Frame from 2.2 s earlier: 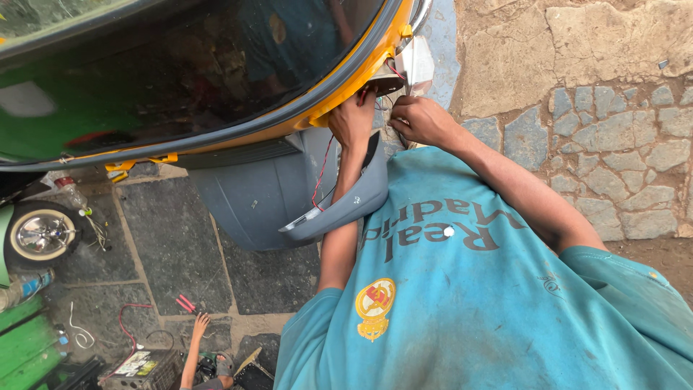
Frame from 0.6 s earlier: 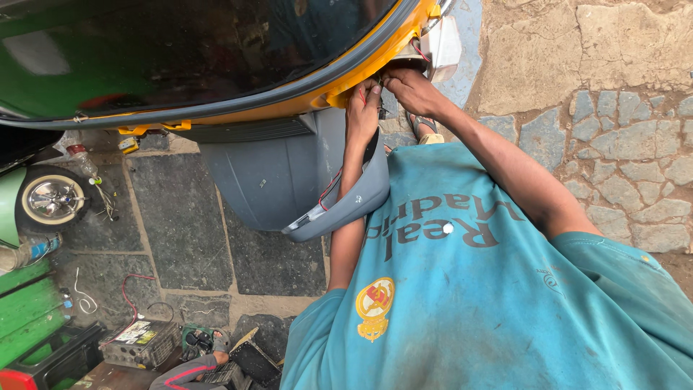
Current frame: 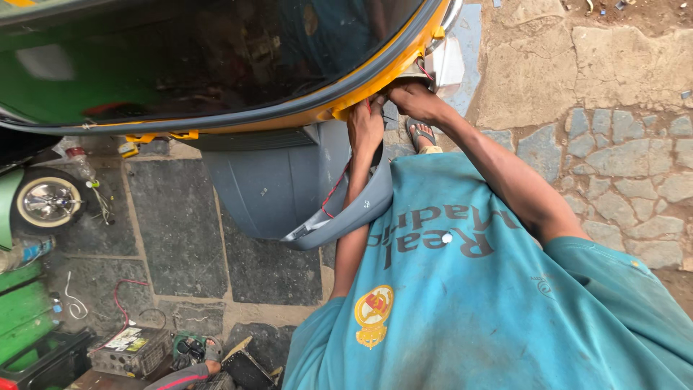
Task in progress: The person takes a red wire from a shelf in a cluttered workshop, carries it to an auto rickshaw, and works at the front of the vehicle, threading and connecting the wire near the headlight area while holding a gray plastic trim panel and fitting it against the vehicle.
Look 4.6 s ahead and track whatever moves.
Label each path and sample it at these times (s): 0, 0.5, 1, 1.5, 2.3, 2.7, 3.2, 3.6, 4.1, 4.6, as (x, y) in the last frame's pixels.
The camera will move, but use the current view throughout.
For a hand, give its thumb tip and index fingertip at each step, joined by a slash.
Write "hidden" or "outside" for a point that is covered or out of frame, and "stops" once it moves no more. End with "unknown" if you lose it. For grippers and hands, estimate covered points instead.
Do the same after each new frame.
left hand: (383, 88)/(380, 86) (383, 88)/(378, 85) (389, 95)/(391, 94) (384, 101)/(384, 101) (385, 110)/(379, 105) (388, 106)/(382, 108) (381, 112)/(378, 110) (384, 113)/(375, 108) (388, 112)/(382, 109) (392, 107)/(389, 105)
right hand: (366, 80)/(366, 95) (363, 82)/(370, 96) (369, 91)/(372, 100) (372, 88)/(371, 75) (369, 95)/(366, 90) (370, 92)/(360, 92) (365, 92)/(366, 96) (378, 97)/(373, 94) (378, 91)/(377, 82) (377, 88)/(370, 86)

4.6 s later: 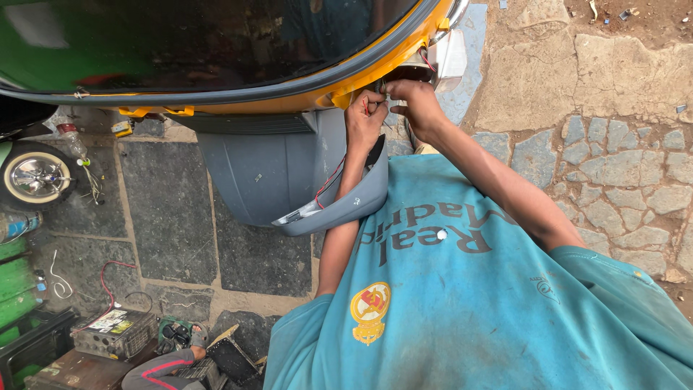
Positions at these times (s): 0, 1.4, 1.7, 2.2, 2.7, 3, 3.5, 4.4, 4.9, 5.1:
right hand: (375, 74)/(368, 72) (373, 85)/(371, 81) (370, 80)/(364, 83) (357, 70)/(354, 73) (375, 79)/(373, 77) (373, 88)/(372, 83) (371, 78)/(372, 74) (357, 79)/(357, 86) (364, 75)/(361, 73) (362, 80)/(360, 79)

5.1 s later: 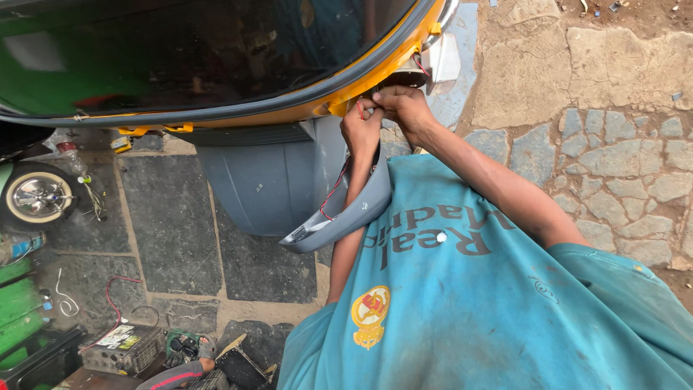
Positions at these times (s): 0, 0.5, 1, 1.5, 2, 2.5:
left hand: (383, 102)/(379, 103) (383, 103)/(378, 104) (385, 101)/(378, 100) (383, 106)/(376, 95) (393, 117)/(387, 111) (396, 116)/(401, 99)
right hand: (359, 82)/(357, 80) (373, 85)/(372, 86) (426, 111)/(407, 95) (401, 112)/(388, 103) (387, 93)/(386, 84) (388, 105)/(393, 108)

